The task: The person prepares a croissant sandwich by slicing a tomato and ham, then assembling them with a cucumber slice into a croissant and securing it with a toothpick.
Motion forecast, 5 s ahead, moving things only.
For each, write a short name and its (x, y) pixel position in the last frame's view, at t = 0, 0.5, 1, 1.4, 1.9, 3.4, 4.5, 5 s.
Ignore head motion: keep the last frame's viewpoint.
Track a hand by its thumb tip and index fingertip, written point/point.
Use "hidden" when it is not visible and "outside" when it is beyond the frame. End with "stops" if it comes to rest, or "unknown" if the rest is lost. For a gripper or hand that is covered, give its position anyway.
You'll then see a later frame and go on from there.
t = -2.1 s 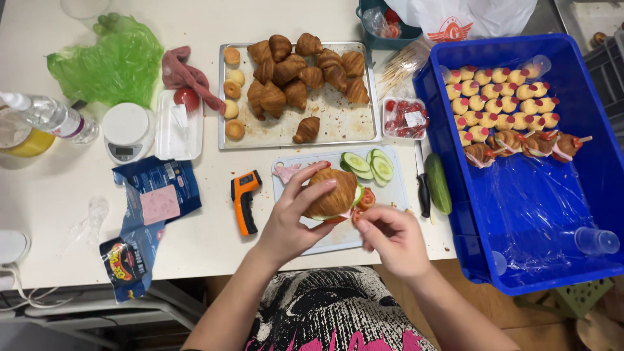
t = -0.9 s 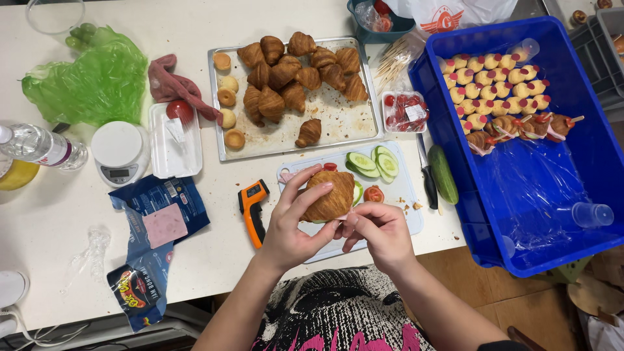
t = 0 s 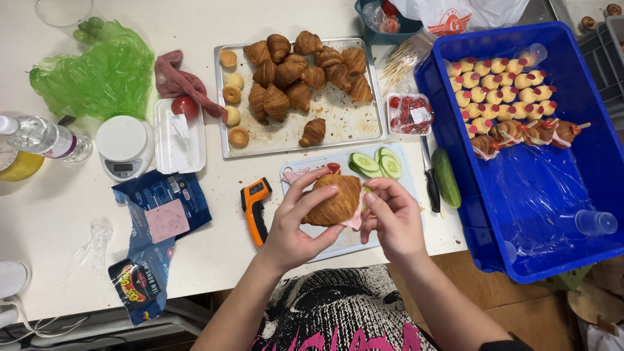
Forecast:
right hand: (372, 198)/(367, 188) (371, 195)/(362, 185) (377, 199)/(368, 185) (360, 215)/(354, 224) (361, 215)/(357, 225) (357, 267)/(350, 246) (357, 216)/(376, 199) (386, 217)/(390, 196)

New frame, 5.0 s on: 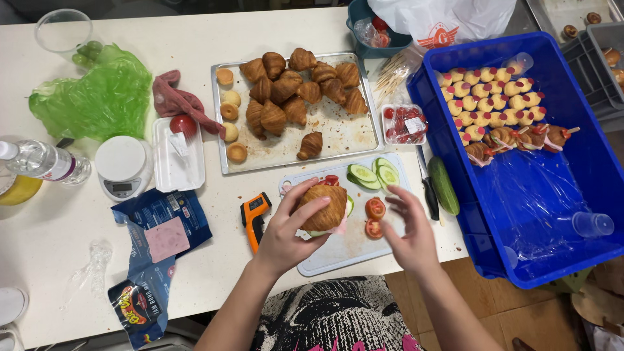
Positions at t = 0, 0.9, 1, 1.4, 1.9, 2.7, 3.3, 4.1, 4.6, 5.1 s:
croissant sandwich with ham and cucumber: (324, 209) (331, 213) (329, 215) (326, 217) (324, 214) (317, 236) (315, 237) (320, 232) (341, 214) (332, 209)
left hand: (332, 235)/(330, 200) (346, 253)/(320, 187) (349, 251)/(326, 189) (343, 250)/(325, 193) (308, 243)/(314, 179) (321, 239)/(314, 219) (314, 232)/(318, 227) (320, 226)/(322, 222) (344, 211)/(341, 205) (334, 206)/(329, 202)
right hand: (382, 221)/(386, 199) (358, 200)/(332, 201) (357, 202)/(331, 200) (353, 203)/(327, 204) (351, 203)/(327, 205) (332, 237)/(328, 234) (403, 209)/(405, 204) (417, 169)/(417, 164) (388, 94)/(381, 91) (386, 102)/(383, 101)

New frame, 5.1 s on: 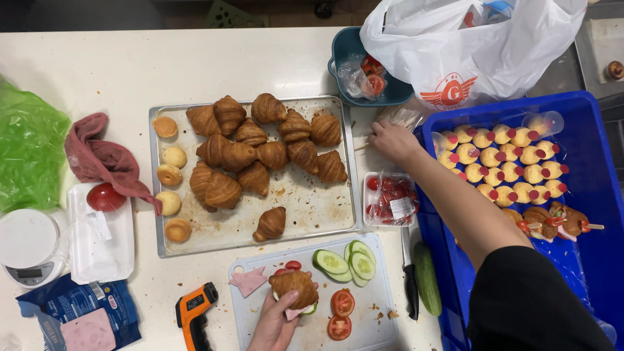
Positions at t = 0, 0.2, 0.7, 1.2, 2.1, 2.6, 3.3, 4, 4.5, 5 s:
croissant sandwich with ham and cucumber: (294, 290) (294, 290) (294, 292) (291, 301) (258, 322) (254, 312) (263, 303) (267, 302) (267, 301) (272, 287)
wooden toothpick: hidden hidden (362, 125) (394, 266) outside (311, 264) (310, 279) (309, 273) stops
small bunch of wooden toothpicks: hidden hidden (382, 139) (404, 281) (409, 300) stops
left hand: (296, 292)/(295, 272) (295, 292)/(295, 272) (294, 293)/(296, 274) (292, 304)/(293, 282) (255, 322)/(264, 304) (254, 313)/(262, 295) (263, 304)/(270, 289) (267, 303)/(273, 287) (268, 301)/(271, 285) (274, 288)/(274, 268)
right hand: (380, 143)/(377, 140) (387, 140)/(383, 136) (390, 131)/(384, 127) (407, 255)/(401, 259) outside (307, 274)/(313, 265) (314, 285)/(316, 279) (310, 280)/(311, 274) stops

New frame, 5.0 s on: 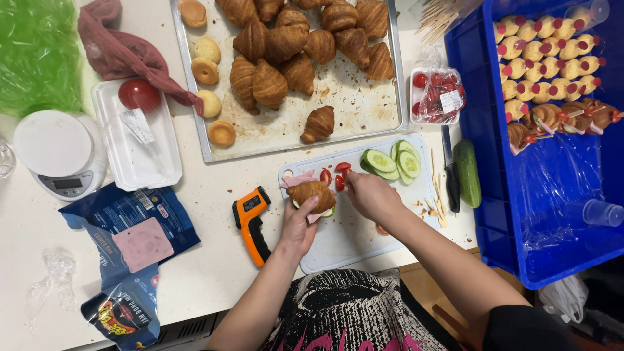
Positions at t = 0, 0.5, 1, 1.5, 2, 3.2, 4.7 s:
croissant sandwich with ham and cucumber: (312, 198) (306, 197) (322, 192) (335, 204) (327, 203) (366, 244) (368, 232)
wooden toothpick: (347, 181) (351, 192) (343, 242) (347, 251) (364, 239) (403, 247) (398, 201)
cherry tomato half: (339, 182) (340, 191) (329, 243) (333, 256) (352, 242) (392, 253) (386, 219)
left hand: (317, 198)/(310, 181) (306, 200)/(309, 178) (322, 193)/(327, 176) (340, 206)/(335, 187) (333, 206)/(328, 180) (360, 231)/(372, 220) (344, 214)/(375, 208)
right hand: (351, 187)/(352, 187) (358, 194)/(357, 192) (356, 247)/(349, 243) (352, 257)/(348, 251) (375, 241)/(369, 240) (417, 249)/(407, 241) (404, 197)/(399, 205)

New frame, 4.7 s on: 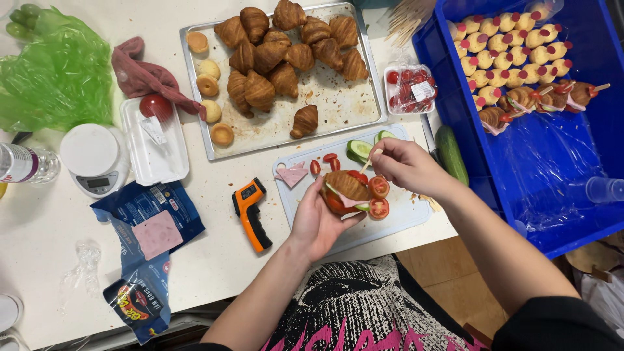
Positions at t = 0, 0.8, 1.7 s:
croissant sandwich with ham and cucumber: (345, 193) (333, 193) (333, 194)
left hand: (320, 176)/(350, 174) (327, 184)/(336, 171) (303, 176)/(336, 168)
right hand: (372, 157)/(371, 167) (370, 163)/(368, 174) (359, 168)/(366, 182)

